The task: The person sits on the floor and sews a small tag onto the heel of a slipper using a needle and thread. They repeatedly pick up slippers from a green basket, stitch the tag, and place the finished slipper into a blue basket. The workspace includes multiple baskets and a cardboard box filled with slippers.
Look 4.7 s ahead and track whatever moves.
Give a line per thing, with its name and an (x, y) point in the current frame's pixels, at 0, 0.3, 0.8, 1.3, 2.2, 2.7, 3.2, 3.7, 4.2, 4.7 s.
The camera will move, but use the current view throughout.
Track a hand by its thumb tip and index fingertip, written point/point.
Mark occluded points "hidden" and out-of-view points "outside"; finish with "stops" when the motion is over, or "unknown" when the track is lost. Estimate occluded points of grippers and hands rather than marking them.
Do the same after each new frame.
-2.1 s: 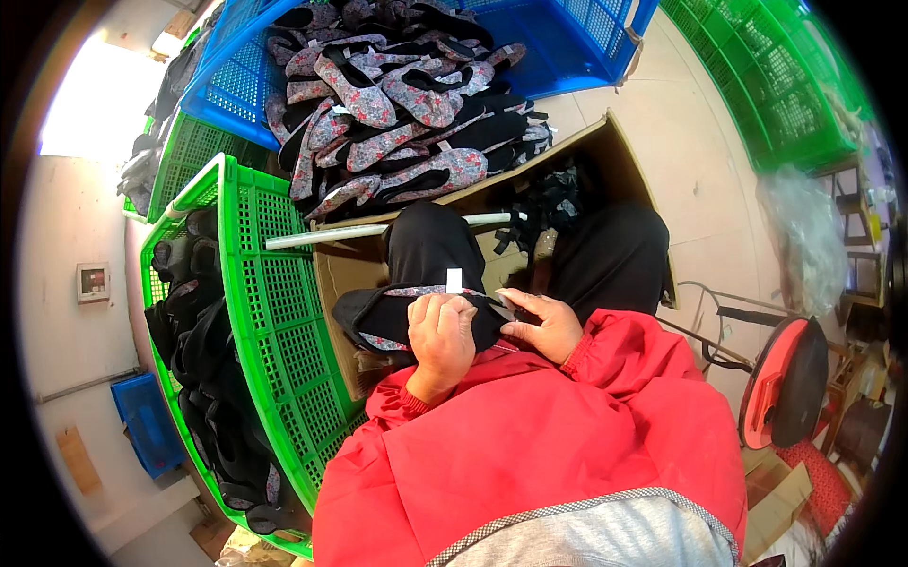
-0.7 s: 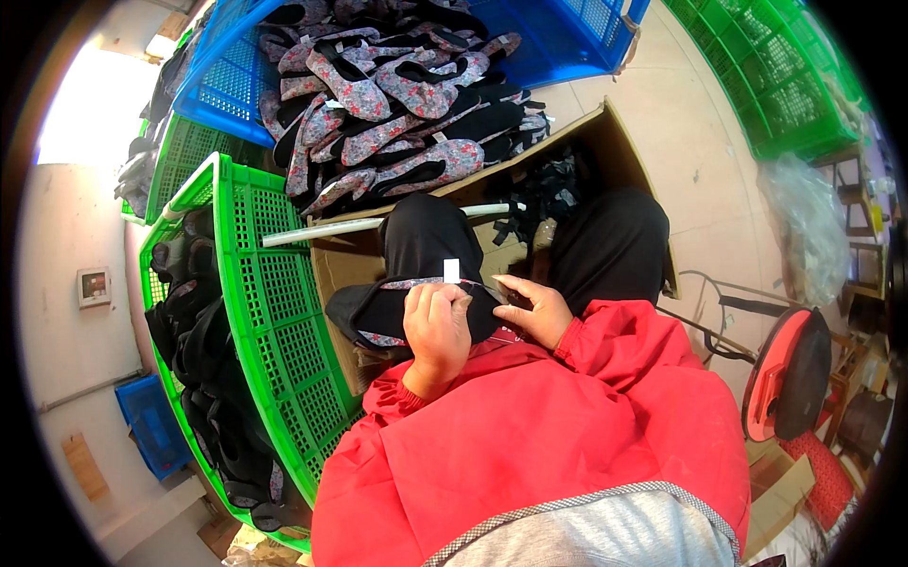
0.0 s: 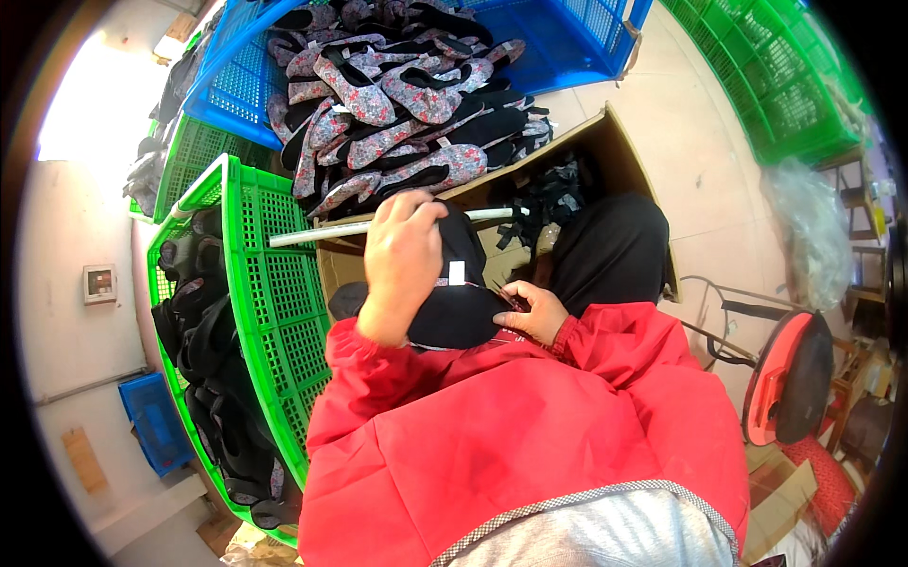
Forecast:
black slipper with floral lining: (443, 315) (434, 327) (424, 296) (432, 290) (464, 320) (470, 325) (472, 325) (473, 325) (474, 319) (441, 284)
small thread snips: (508, 298) (506, 300) (528, 266) (528, 267) (511, 305) (509, 288) (486, 298) (491, 296) (519, 301) (539, 276)
left hand: (437, 220)/(438, 212) (421, 325)/(402, 303) (421, 343)/(432, 329) (455, 345)/(448, 324) (450, 296)/(444, 296) (460, 296)/(453, 295) (461, 292)/(454, 291) (459, 290)/(451, 289) (496, 215)/(498, 203) (454, 324)/(447, 307)
right hand: (496, 320)/(498, 299) (495, 318)/(496, 301) (527, 262)/(500, 275) (511, 287)/(499, 269) (498, 330)/(489, 299) (510, 296)/(501, 281) (497, 307)/(488, 292) (497, 306)/(490, 286) (503, 328)/(497, 303) (518, 296)/(517, 285)

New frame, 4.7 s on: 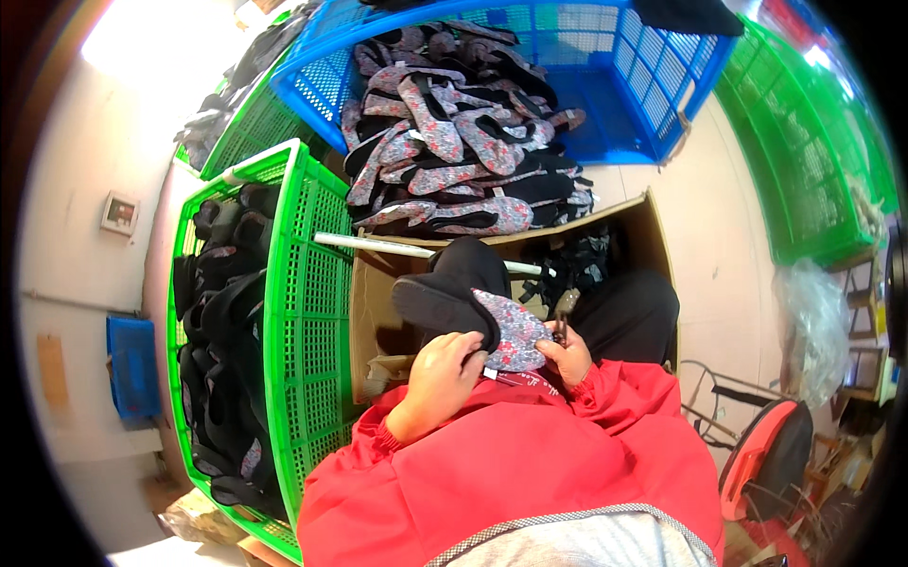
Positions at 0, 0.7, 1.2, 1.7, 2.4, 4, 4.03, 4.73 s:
black slipper with floral lining: (475, 318) (557, 329) (502, 331) (480, 323) (474, 310) (469, 308) (470, 302) (460, 309)
small thread snips: (560, 330) (603, 342) (519, 349) (495, 289) (502, 269) (528, 294) (521, 290) (482, 307)
left hand: (481, 354)/(479, 338) (538, 319)/(546, 323) (483, 324)/(474, 330) (459, 315)/(451, 316) (459, 323)/(455, 322) (469, 337)/(455, 309) (470, 337)/(457, 310) (433, 287)/(431, 284)
right hand: (539, 344)/(539, 335) (569, 350)/(580, 333) (500, 362)/(509, 347) (476, 308)/(484, 306) (478, 278)/(488, 283) (506, 303)/(506, 288) (504, 303)/(506, 283) (494, 317)/(473, 297)

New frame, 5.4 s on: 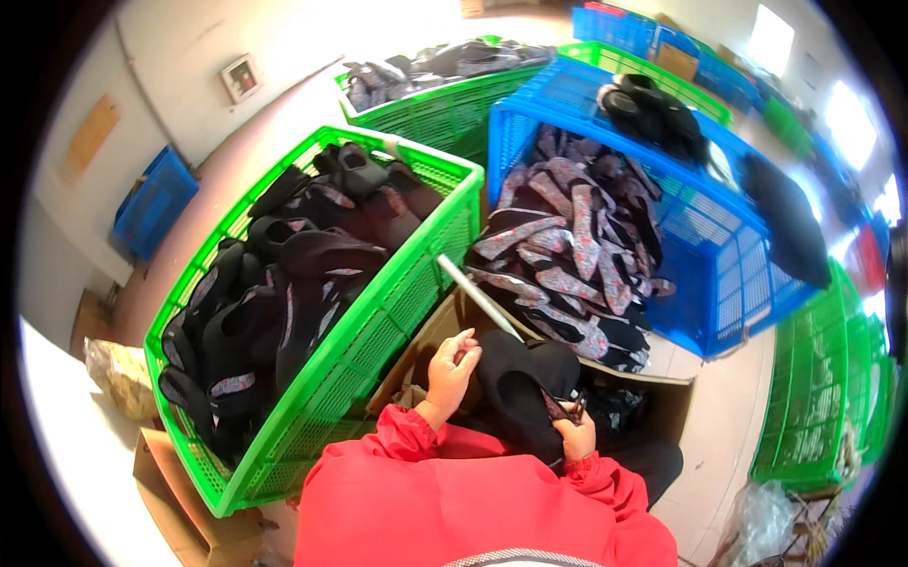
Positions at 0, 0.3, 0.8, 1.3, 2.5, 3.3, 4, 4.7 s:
black slipper with floral lining: (521, 393) (492, 386) (445, 386) (401, 368) (253, 359) (257, 404) hidden hidden
small thread snips: (575, 412) (554, 404) (512, 388) (490, 361) (486, 345) (479, 345) (469, 355) (462, 359)
left hand: (480, 355)/(478, 336) (454, 352)/(473, 326) (411, 358)/(412, 319) (348, 328)/(346, 323) (255, 363)/(232, 338) (255, 406)/(250, 385) (321, 426)/(313, 406) (321, 338)/(312, 303)
right hand: (556, 421)/(555, 406) (541, 423)/(532, 412) (504, 406)/(492, 393) (472, 370)/(464, 360) (470, 352)/(464, 344) (463, 355)/(457, 350) (453, 356)/(449, 353) (446, 360)/(441, 357)

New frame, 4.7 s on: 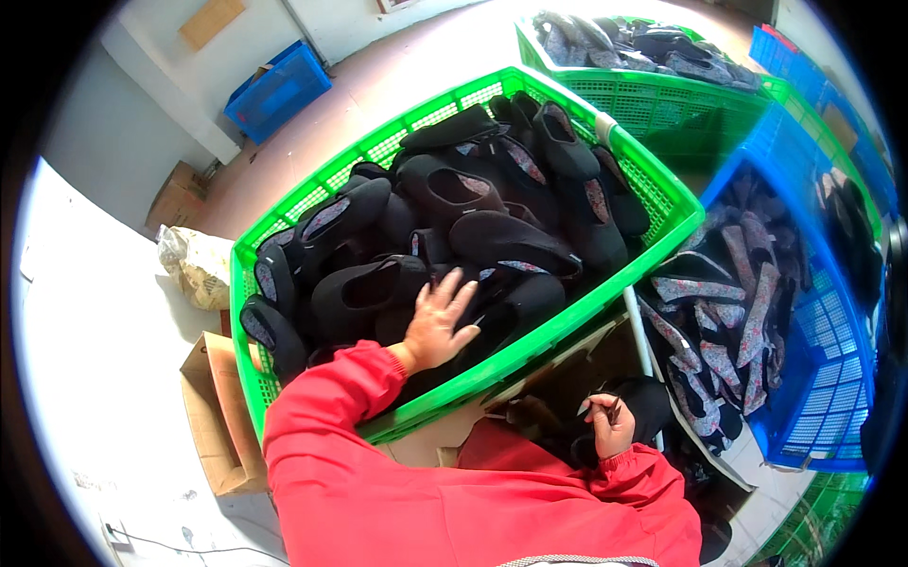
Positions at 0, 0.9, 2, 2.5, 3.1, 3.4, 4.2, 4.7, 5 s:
small thread snips: (613, 412) (606, 407) (616, 427) (619, 417) (625, 423) (617, 419) (615, 423) (627, 440) (636, 475)
black slipper: (514, 244) (510, 287) hidden hidden hidden hidden hidden hidden hidden
left hand: (474, 334)/(476, 292) (517, 350)/(533, 334) (587, 296)/(606, 288) (602, 248)/(622, 231) (586, 199)/(584, 176) (544, 140)/(534, 109) (473, 168)/(466, 149) (648, 258)/(666, 232) (716, 408)/(748, 390)
right hand: (596, 405)/(594, 401) (594, 400)/(591, 397) (599, 416)/(599, 413) (602, 411)/(598, 407) (597, 420)/(599, 410) (597, 415)/(596, 409) (602, 414)/(596, 410) (618, 434)/(613, 429) (623, 475)/(621, 467)

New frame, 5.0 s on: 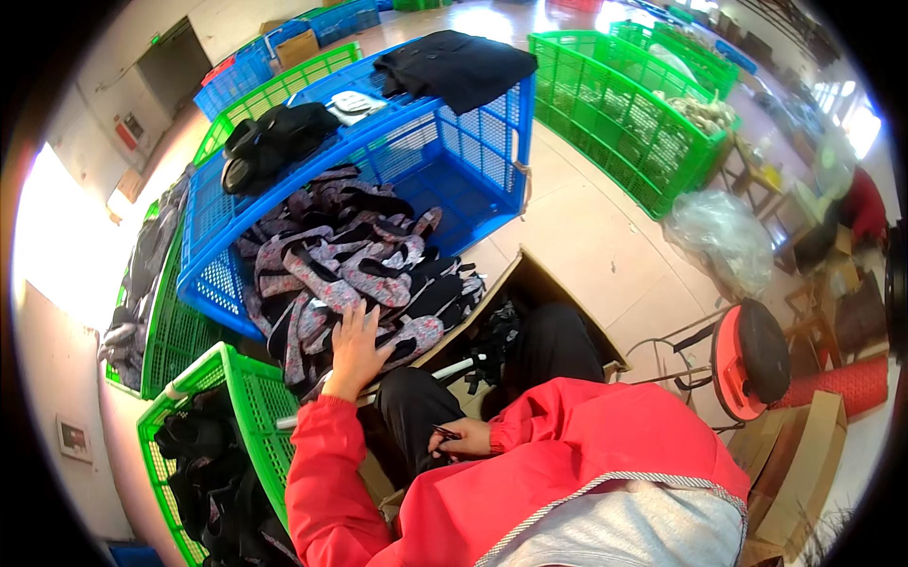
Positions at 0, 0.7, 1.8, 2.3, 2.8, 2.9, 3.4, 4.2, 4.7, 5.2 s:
small thread snips: (447, 434) (484, 412) (485, 415) (481, 406) (487, 407) (487, 400) (502, 395) (484, 403) (494, 398) (496, 397)
floral slipper with black trim: (376, 281) (399, 248) (423, 473) (438, 472) (451, 462) stops
left hand: (390, 345)/(376, 307) (372, 289)/(373, 277) (458, 472)/(440, 444) (441, 444)/(438, 424) (459, 434)/(458, 423) (459, 434)/(457, 425) (454, 414)/(455, 416) (461, 392)/(468, 386) (435, 401)/(441, 398) (452, 422)/(449, 421)
right hand: (442, 449)/(433, 451) (477, 428)/(466, 427) (471, 435)/(454, 416) (471, 421)/(459, 412) (475, 422)/(464, 415) (478, 420)/(468, 413) (488, 414)/(484, 413) (469, 417)/(474, 418) (477, 411)/(480, 414) (478, 410)/(481, 414)

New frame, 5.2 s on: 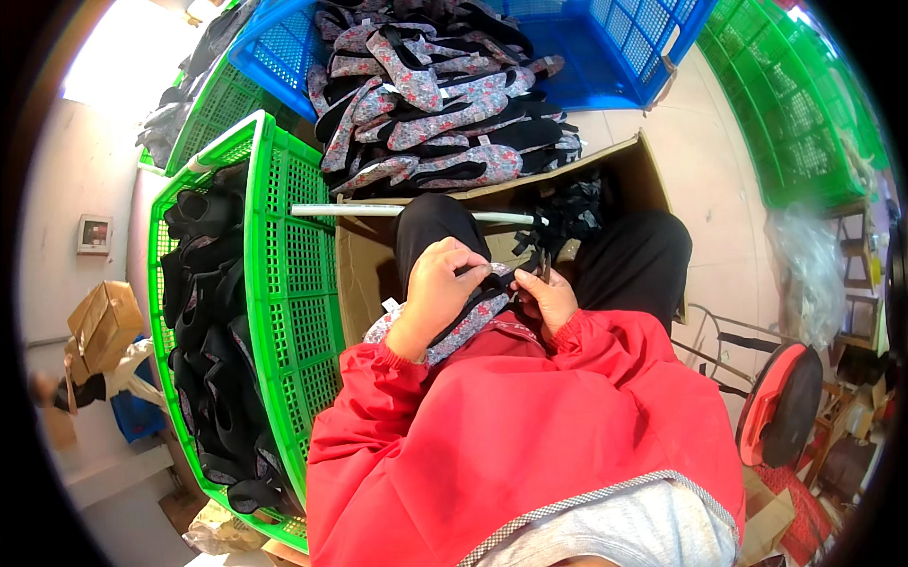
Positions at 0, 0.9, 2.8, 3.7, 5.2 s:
small thread snips: (545, 266) (551, 265) (509, 304) (515, 302) (539, 297)
floral slipper with black trim: (461, 315) (430, 319) (420, 327) (425, 326) (427, 323)
left hand: (483, 271)/(480, 269) (488, 291)/(483, 287) (474, 293)/(471, 289) (483, 295)/(478, 290) (492, 294)/(488, 294)
right hand: (518, 271)/(519, 278) (529, 270)/(533, 272) (515, 305)/(516, 300) (512, 297)/(520, 294) (544, 298)/(528, 292)

